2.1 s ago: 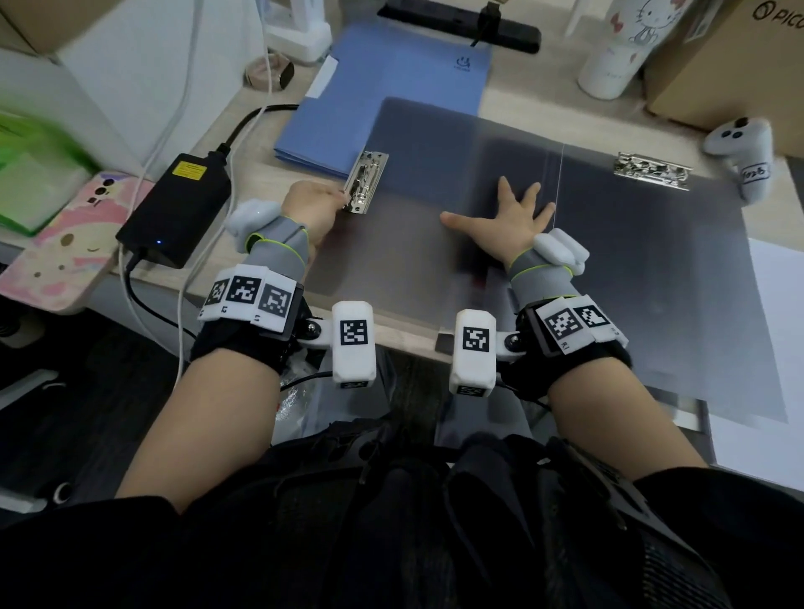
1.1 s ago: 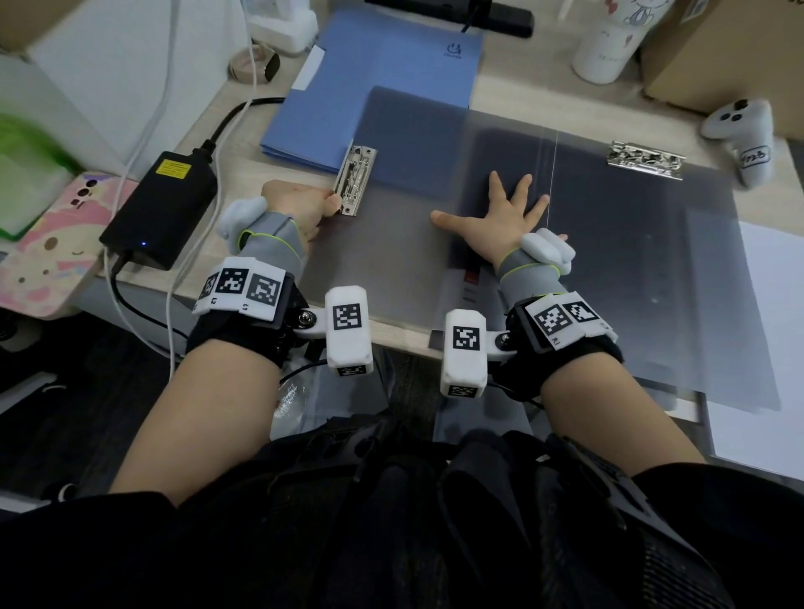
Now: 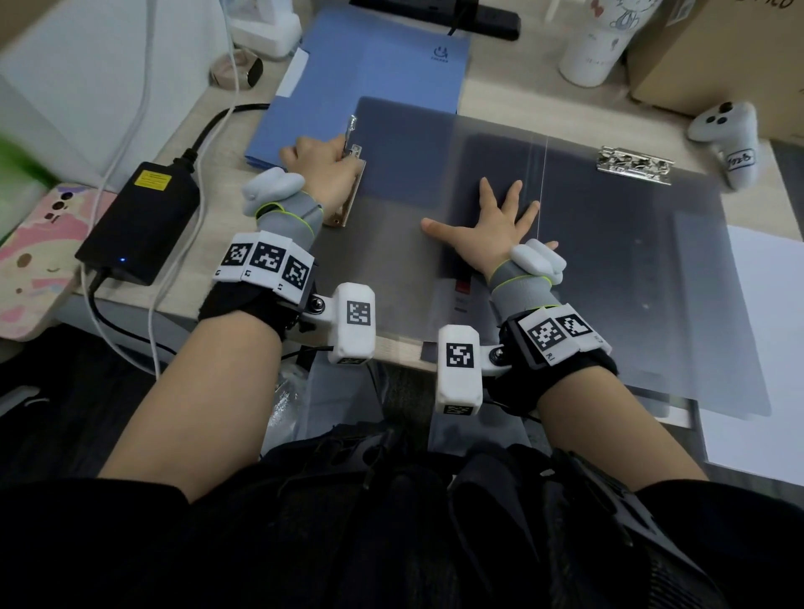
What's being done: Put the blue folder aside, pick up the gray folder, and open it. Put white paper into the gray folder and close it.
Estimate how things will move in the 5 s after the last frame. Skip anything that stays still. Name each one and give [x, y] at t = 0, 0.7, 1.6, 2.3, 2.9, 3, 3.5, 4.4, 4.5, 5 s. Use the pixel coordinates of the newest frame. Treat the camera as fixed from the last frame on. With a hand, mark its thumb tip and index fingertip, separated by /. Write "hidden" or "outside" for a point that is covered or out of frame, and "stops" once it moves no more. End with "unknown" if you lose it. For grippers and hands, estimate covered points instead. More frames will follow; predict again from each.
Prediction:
gray translucent folder: [518, 249] [510, 252] [488, 247] [493, 247] [502, 244] [502, 242] [495, 241] [511, 245] stops
left hand: [348, 167]/[350, 167] [451, 152]/[459, 135] [603, 149]/[602, 148] [599, 151]/[607, 154] [656, 136]/[670, 136] [646, 151]/[677, 139] [649, 176]/[684, 160] [633, 184]/[648, 151] [633, 200]/[646, 170] [679, 281]/[693, 258]
right hand: [421, 225]/[483, 181] [494, 200]/[519, 179] [579, 217]/[667, 191] [575, 216]/[661, 191] [578, 216]/[662, 192] [579, 215]/[662, 192] [579, 214]/[658, 191] [613, 214]/[644, 212] [629, 217]/[652, 214] [710, 280]/[723, 270]

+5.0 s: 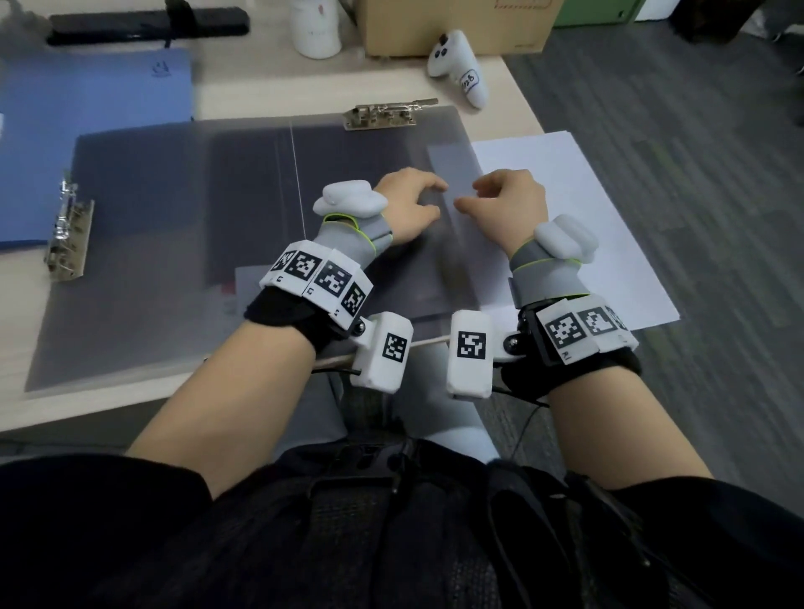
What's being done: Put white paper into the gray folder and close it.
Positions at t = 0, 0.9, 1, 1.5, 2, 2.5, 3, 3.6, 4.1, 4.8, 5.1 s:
white paper sheets: [563, 226] [563, 226] [550, 240] [544, 236] [531, 236] [536, 233] [532, 226] [572, 142] [508, 48] [426, 88] [404, 119]
left hand: [433, 208]/[443, 183] [524, 231]/[539, 221] [521, 231]/[537, 221] [535, 218]/[531, 218] [525, 200]/[523, 214] [520, 204]/[523, 212] [523, 189]/[535, 201] [483, 147]/[487, 145] [379, 22]/[380, 44] [285, 36]/[303, 49] [287, 119]/[294, 55]
right hand: [458, 197]/[472, 184] [560, 245]/[617, 230] [562, 246]/[617, 231] [595, 225]/[593, 206] [532, 212]/[542, 195] [589, 210]/[592, 175] [555, 244]/[569, 221] [690, 136]/[673, 104] [644, 46]/[620, 38] [484, 87]/[496, 91] [485, 120]/[503, 87]

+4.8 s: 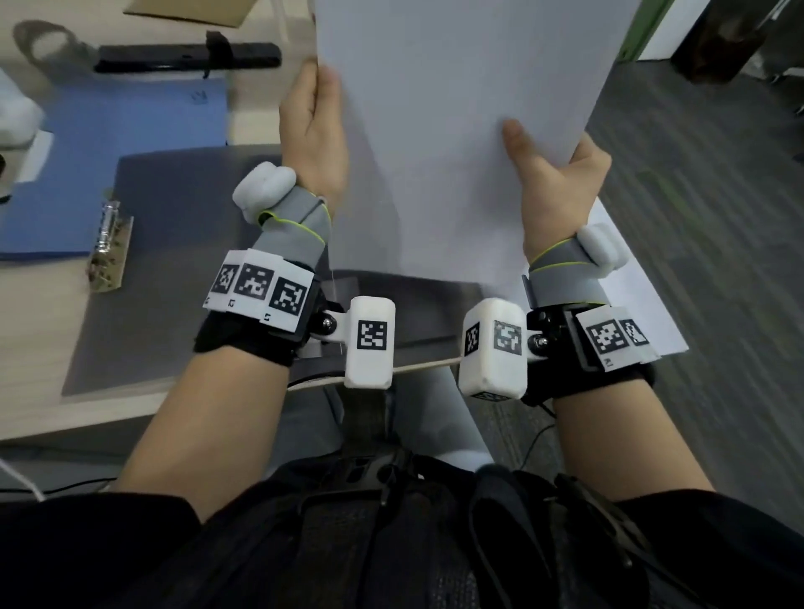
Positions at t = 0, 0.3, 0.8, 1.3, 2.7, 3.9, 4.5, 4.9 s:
gray translucent folder: [308, 257] [308, 257] [308, 257] [308, 257] [308, 257] [300, 236] [301, 240] [300, 247]
white paper sheets: [452, 126] [426, 149] [424, 245] [414, 233] [407, 238] [406, 239] [418, 234] [418, 234]
left hand: [326, 77]/[343, 89] [320, 148]/[328, 91] [335, 214]/[355, 191] [327, 203]/[344, 192] [355, 189]/[358, 165] [382, 106]/[379, 105] [372, 126]/[373, 128] [362, 145]/[363, 148]
right hand: [506, 126]/[517, 130] [504, 154]/[521, 125] [509, 216]/[501, 193] [499, 204]/[492, 187] [440, 188]/[451, 182] [405, 169]/[410, 130] [404, 170]/[410, 137] [404, 168]/[411, 138]

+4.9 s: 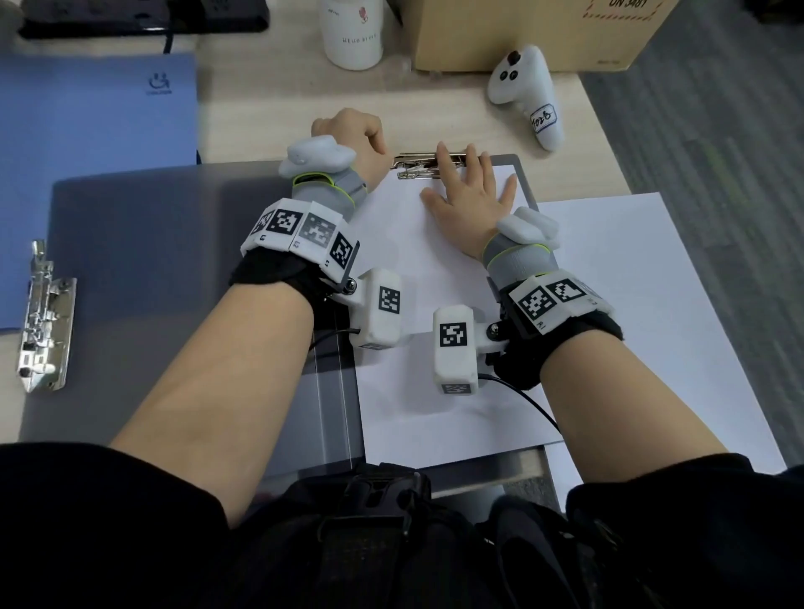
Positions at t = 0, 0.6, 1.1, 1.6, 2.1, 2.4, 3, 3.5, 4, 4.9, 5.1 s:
gray translucent folder: [297, 308] [296, 310] [301, 326] stops
white paper sheets: [649, 320] [649, 320] [649, 320] [649, 320] [649, 320] [630, 337] [631, 340] [636, 335] [647, 329] [750, 206] [660, 206]
left hand: [377, 156]/[378, 167] [380, 150]/[382, 151] [402, 204]/[385, 177] [503, 293]/[503, 261] [609, 353]/[608, 327] [599, 357]/[600, 334] [592, 350]/[603, 318] [591, 351]/[604, 320] [588, 343]/[603, 317] [585, 182]/[571, 208] [459, 161]/[482, 147]
right hand: [430, 189]/[440, 145] [429, 188]/[442, 142] [428, 209]/[452, 170] [545, 275]/[544, 253] [666, 347]/[704, 327] [662, 349]/[719, 344] [692, 360]/[724, 338] [719, 362]/[728, 322] [726, 367]/[725, 345] outside outside

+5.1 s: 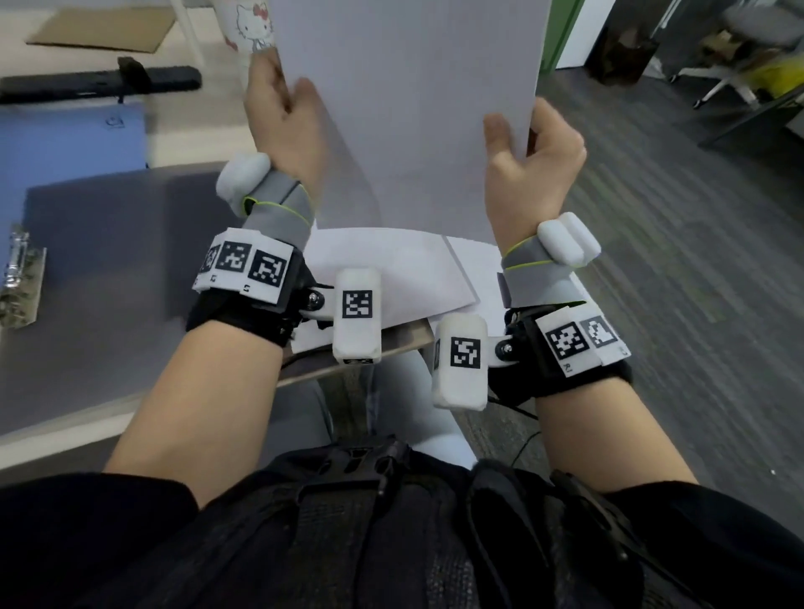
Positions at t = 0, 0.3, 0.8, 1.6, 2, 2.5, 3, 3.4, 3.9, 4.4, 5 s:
gray translucent folder: [239, 274] [239, 274] [239, 274] [239, 274] [239, 274] [239, 274] [239, 274] [239, 274] [239, 274] [239, 274] [256, 265]
white paper sheets: [408, 100] [386, 106] [361, 112] [217, 177] [169, 239] [136, 266] [142, 272] [136, 273] [139, 272] [146, 273] [147, 272]
left hand: [305, 97]/[309, 80] [287, 105]/[291, 93] [249, 116]/[255, 119] [73, 172]/[81, 207] [29, 257]/[61, 260] outside [2, 322]/[8, 296] [15, 323]/[6, 294] [23, 328]/[8, 297] [20, 323]/[9, 290] [12, 279]/[27, 256]
right hand: [495, 120]/[503, 139] [429, 174]/[437, 175] [397, 169]/[410, 178] [287, 196]/[286, 182] [233, 236]/[228, 224] [211, 258]/[202, 251] [197, 263]/[188, 252] [195, 263]/[185, 259] [170, 260]/[198, 245] [164, 278]/[218, 218] [155, 279]/[207, 231]

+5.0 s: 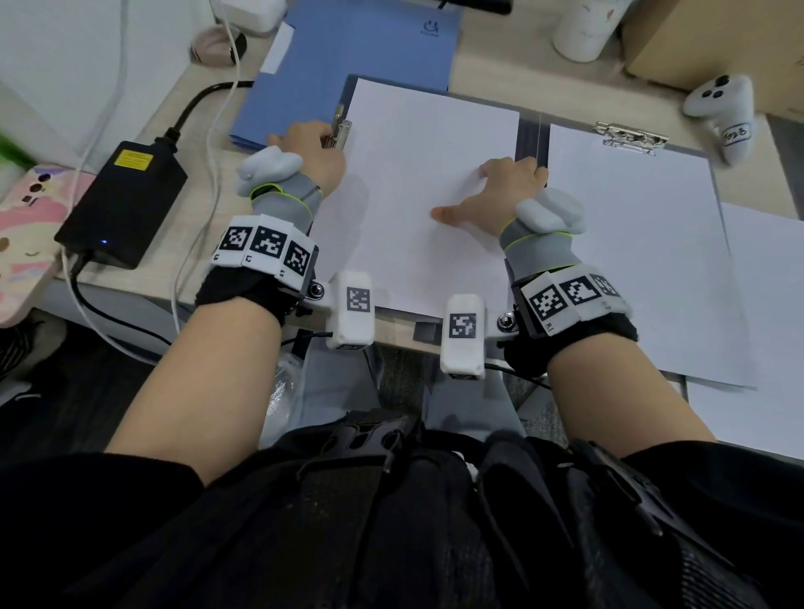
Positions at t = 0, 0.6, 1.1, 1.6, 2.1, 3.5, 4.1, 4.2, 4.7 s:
gray translucent folder: [518, 232] [517, 231] [517, 234] [519, 235] [519, 232] [512, 220] [553, 179] [578, 186] [629, 231]
white paper sheets: [417, 195] [416, 195] [416, 195] [416, 195] [416, 195] [431, 139] [540, 243] [557, 259] [636, 334]
left hand: [326, 157]/[335, 138] [326, 103]/[339, 116] [311, 134]/[313, 141] [313, 159]/[303, 171] [318, 190]/[293, 185] [340, 67]/[349, 31] [630, 103]/[648, 39] [650, 138]/[671, 86] [680, 245]/[689, 216]
right hand: [431, 207]/[483, 177] [431, 209]/[482, 180] [432, 209]/[482, 181] [432, 209]/[482, 180] [431, 210]/[478, 183] [432, 149]/[471, 144] [646, 122]/[613, 110] [757, 101]/[709, 125] outside

